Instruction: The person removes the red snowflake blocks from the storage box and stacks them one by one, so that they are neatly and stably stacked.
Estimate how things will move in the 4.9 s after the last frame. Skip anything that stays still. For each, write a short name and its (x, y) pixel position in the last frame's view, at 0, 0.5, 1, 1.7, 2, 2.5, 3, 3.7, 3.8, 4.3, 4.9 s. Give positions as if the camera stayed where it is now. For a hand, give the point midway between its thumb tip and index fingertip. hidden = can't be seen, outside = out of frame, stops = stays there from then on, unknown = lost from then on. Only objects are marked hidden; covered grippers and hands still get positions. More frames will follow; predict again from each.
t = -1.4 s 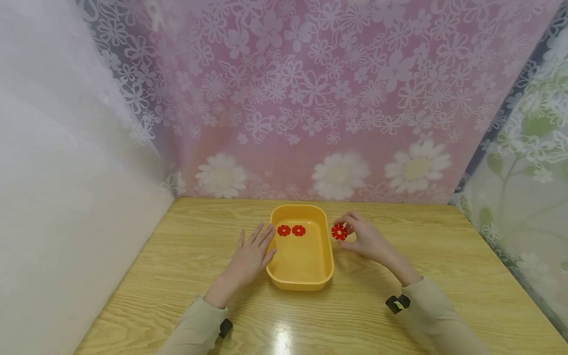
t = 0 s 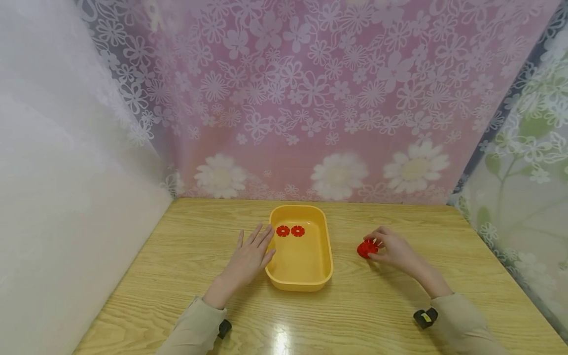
right hand: (372, 247) (371, 249) (370, 249) (372, 240) (369, 233) (340, 222) (312, 219) (298, 228) (298, 229) (301, 231) (304, 236)

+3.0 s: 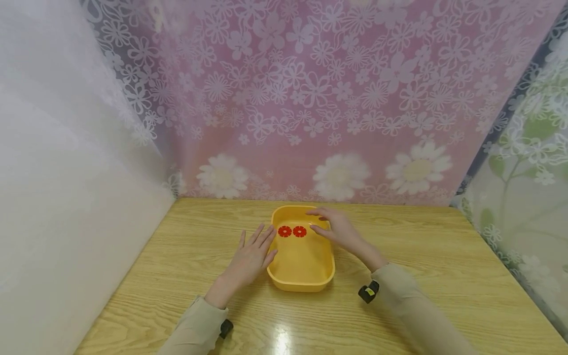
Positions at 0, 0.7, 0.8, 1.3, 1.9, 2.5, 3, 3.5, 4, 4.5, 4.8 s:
red snowflake block: (300, 232) (300, 232) (300, 232) (298, 231) (300, 234) (300, 237) (299, 236) (299, 229) (313, 233) (340, 234) (355, 235)
right hand: (314, 220) (300, 229) (300, 229) (303, 232) (306, 236) (306, 237) (304, 239) (303, 231) (317, 235) (342, 236) (358, 237)

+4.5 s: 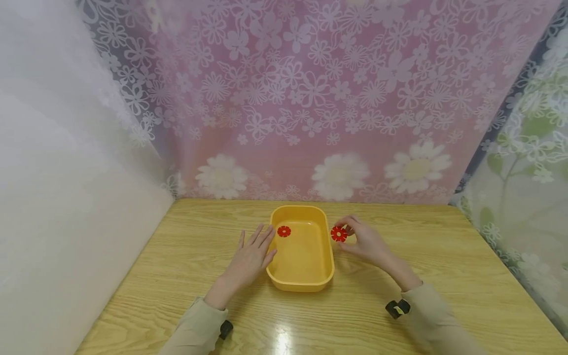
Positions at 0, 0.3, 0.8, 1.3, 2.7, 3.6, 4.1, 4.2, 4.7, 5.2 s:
red snowflake block: (339, 234) (354, 235) (371, 238) (373, 244) (370, 247) stops
right hand: (341, 235) (357, 236) (374, 239) (375, 245) (372, 248) (372, 248) (374, 246) (374, 243) (368, 231) (343, 223)

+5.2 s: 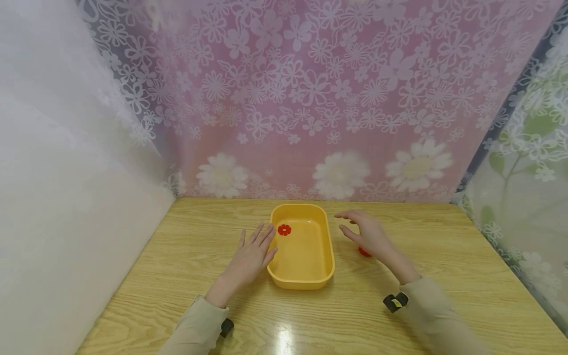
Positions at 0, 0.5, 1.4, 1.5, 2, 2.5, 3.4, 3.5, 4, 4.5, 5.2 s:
red snowflake block: (284, 230) (284, 230) (284, 230) (284, 230) (285, 232) (286, 239) (288, 241) (288, 241) (290, 240) (293, 234) (316, 230)
right hand: (342, 221) (311, 221) (292, 229) (292, 230) (292, 233) (293, 239) (294, 242) (294, 242) (295, 241) (299, 236) (320, 232)

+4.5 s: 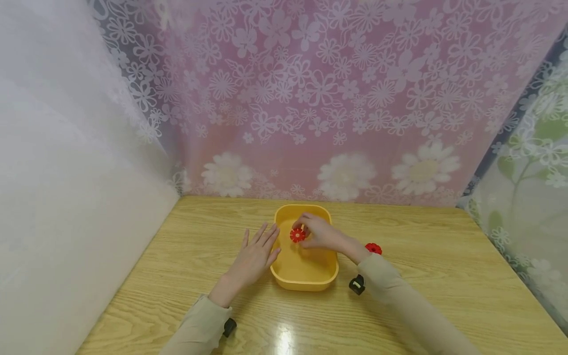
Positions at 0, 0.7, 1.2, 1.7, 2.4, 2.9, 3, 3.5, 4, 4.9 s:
red snowflake block: (297, 235) (321, 232) (349, 233) (374, 240) (380, 247) (377, 249) stops
right hand: (303, 237) (325, 234) (353, 235) (377, 242) (383, 247) stops

